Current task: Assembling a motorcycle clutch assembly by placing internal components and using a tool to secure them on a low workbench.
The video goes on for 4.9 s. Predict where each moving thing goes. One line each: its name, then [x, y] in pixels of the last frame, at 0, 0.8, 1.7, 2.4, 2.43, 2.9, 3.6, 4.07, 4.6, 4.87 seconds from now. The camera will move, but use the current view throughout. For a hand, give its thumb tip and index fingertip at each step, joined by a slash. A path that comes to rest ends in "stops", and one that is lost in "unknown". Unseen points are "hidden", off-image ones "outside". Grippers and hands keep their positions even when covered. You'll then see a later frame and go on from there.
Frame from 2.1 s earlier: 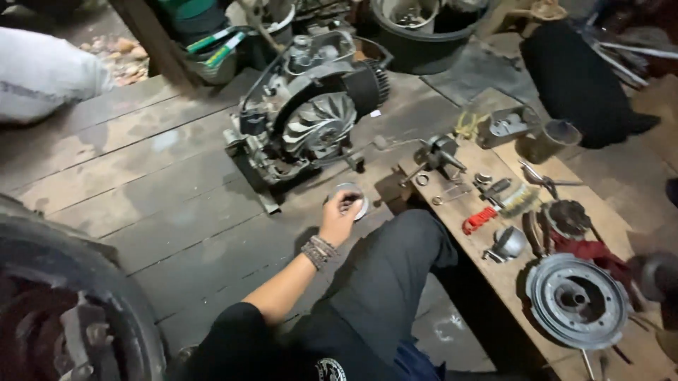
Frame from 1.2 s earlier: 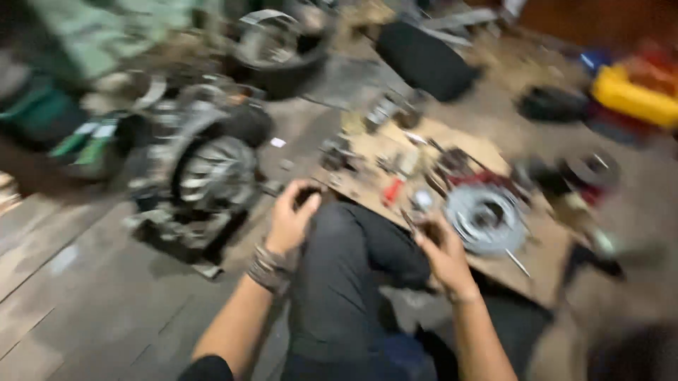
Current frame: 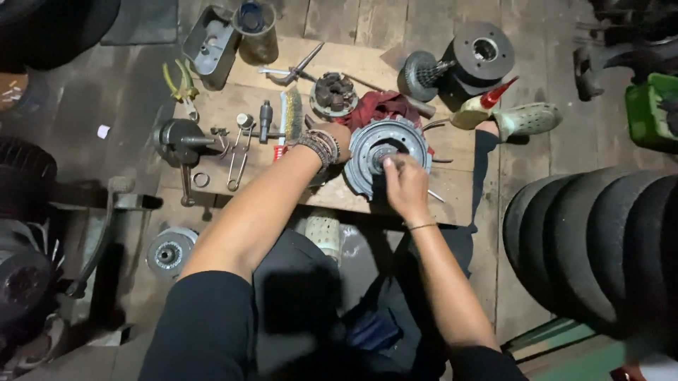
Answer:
left hand: [354, 151]/[340, 148] [353, 146]/[345, 139] stops
right hand: [386, 161]/[381, 161] [381, 164]/[381, 170] [382, 172]/[376, 173] [386, 171]/[378, 172] [387, 171]/[378, 171] [386, 171]/[382, 172] [379, 159]/[382, 165] [382, 151]/[381, 161] [375, 158]/[378, 165] [377, 162]/[387, 175]

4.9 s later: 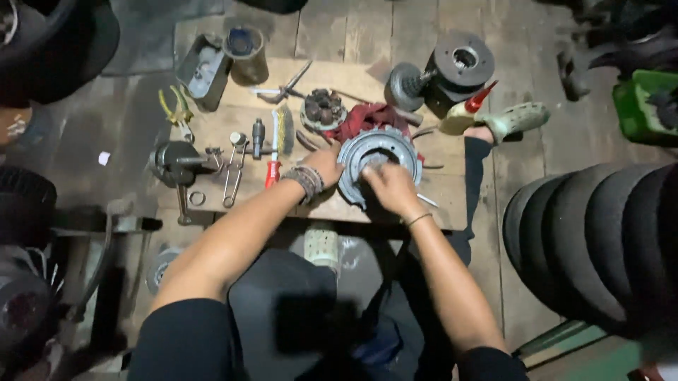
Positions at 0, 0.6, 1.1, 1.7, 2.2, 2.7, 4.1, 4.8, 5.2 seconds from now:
small metal hand wrench: [375, 167] [377, 154] [398, 138] [378, 151] [380, 139] [383, 146] [372, 136] [367, 161] [396, 149]
right hand: [368, 171]/[379, 183] [377, 145]/[374, 149] [392, 134]/[388, 134] [378, 147]/[374, 149] [374, 141]/[375, 144] [380, 141]/[377, 139] [372, 141]/[366, 135] [367, 160]/[363, 158] [389, 146]/[380, 143]

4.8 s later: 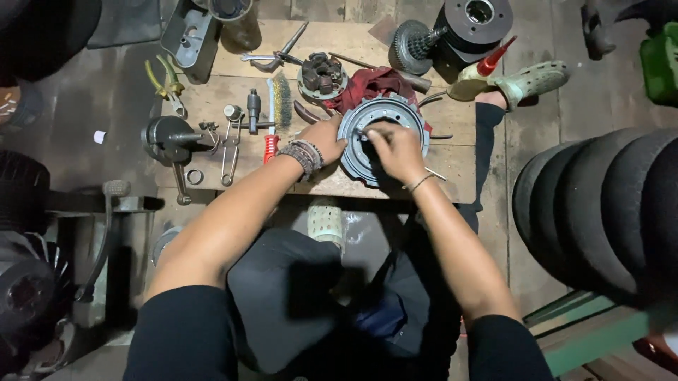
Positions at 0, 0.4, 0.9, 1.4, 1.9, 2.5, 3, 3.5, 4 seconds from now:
small metal hand wrench: [370, 131] [401, 117] [382, 117] [382, 121] [390, 122] [373, 129] [377, 127] [374, 128] [407, 115]
right hand: [370, 130]/[366, 128] [393, 114]/[384, 111] [383, 121]/[380, 117] [382, 126]/[376, 122] [388, 120]/[382, 118] [374, 130]/[371, 127] [379, 126]/[375, 124] [374, 133]/[374, 133] [406, 116]/[402, 113]

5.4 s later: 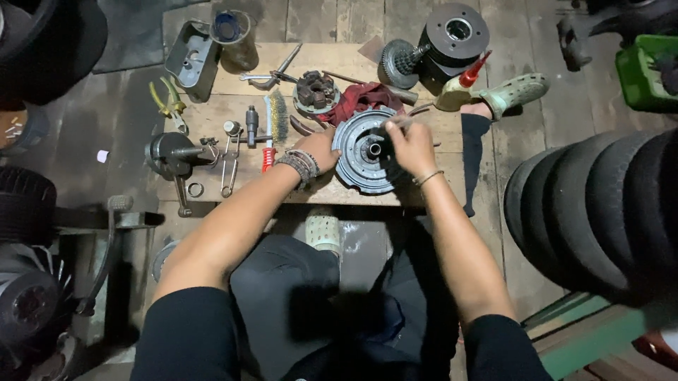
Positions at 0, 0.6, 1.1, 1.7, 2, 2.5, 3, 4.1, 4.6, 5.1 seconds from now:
small metal hand wrench: [395, 124] [400, 120] [400, 116] [394, 128] [398, 112] [388, 127] [366, 138] [370, 161] [372, 171] [398, 165]
right hand: [386, 130]/[387, 131] [395, 120]/[395, 116] [394, 122]/[395, 119] [390, 126]/[386, 126] [392, 117]/[392, 115] [383, 130]/[381, 127] [368, 138]/[363, 135] [364, 163]/[361, 162] [367, 169]/[362, 166] [388, 168]/[385, 167]

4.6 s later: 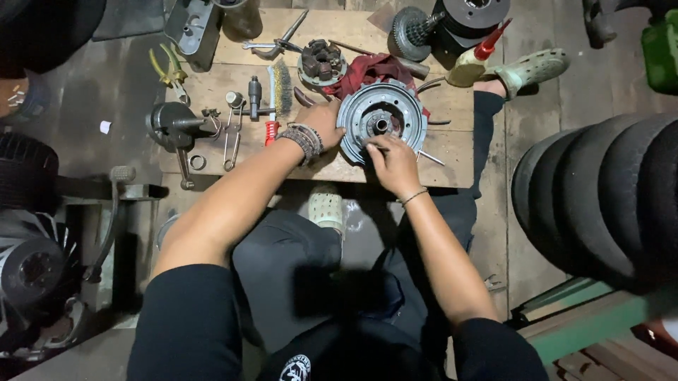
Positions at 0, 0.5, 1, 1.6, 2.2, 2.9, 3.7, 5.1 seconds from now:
small metal hand wrench: [377, 145] [405, 139] [409, 151] [418, 148] [413, 135] [398, 159] [418, 136] [417, 150]
left hand: [346, 128]/[338, 108] [343, 129]/[339, 101] [351, 146]/[366, 120] [365, 137]/[364, 136] stops
right hand: [373, 143]/[367, 140] [394, 142]/[392, 141] [402, 149]/[396, 148] [412, 145]/[409, 145] [404, 138]/[401, 135] [399, 158]/[394, 156] [411, 137]/[409, 137] [411, 147]/[405, 146]

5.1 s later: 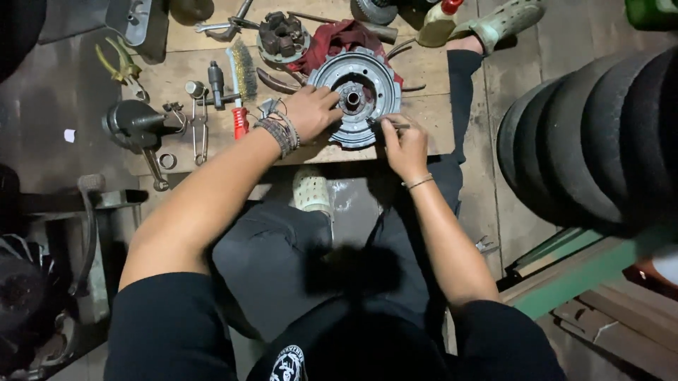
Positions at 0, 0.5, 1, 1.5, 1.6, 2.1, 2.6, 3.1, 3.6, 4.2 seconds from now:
small metal hand wrench: [393, 124] [382, 121] [405, 109] [401, 107] [404, 103] [363, 138] [364, 118] [374, 116] [376, 104] [355, 65]
left hand: [336, 118]/[335, 115] [331, 126]/[336, 115] [317, 138]/[337, 113] [333, 121]/[338, 112] [332, 122]/[338, 113] [314, 124]/[318, 93] [312, 115]/[316, 93] [314, 122]/[318, 99] [315, 120]/[317, 99] [309, 106]/[303, 90]
right hand: [386, 121]/[381, 120] [375, 118]/[374, 122] [394, 109]/[408, 128] [393, 111]/[392, 109] [395, 109]/[392, 107] [359, 141]/[353, 138] [362, 120]/[357, 117] [361, 118]/[361, 118] [365, 110]/[363, 108] [343, 72]/[340, 72]

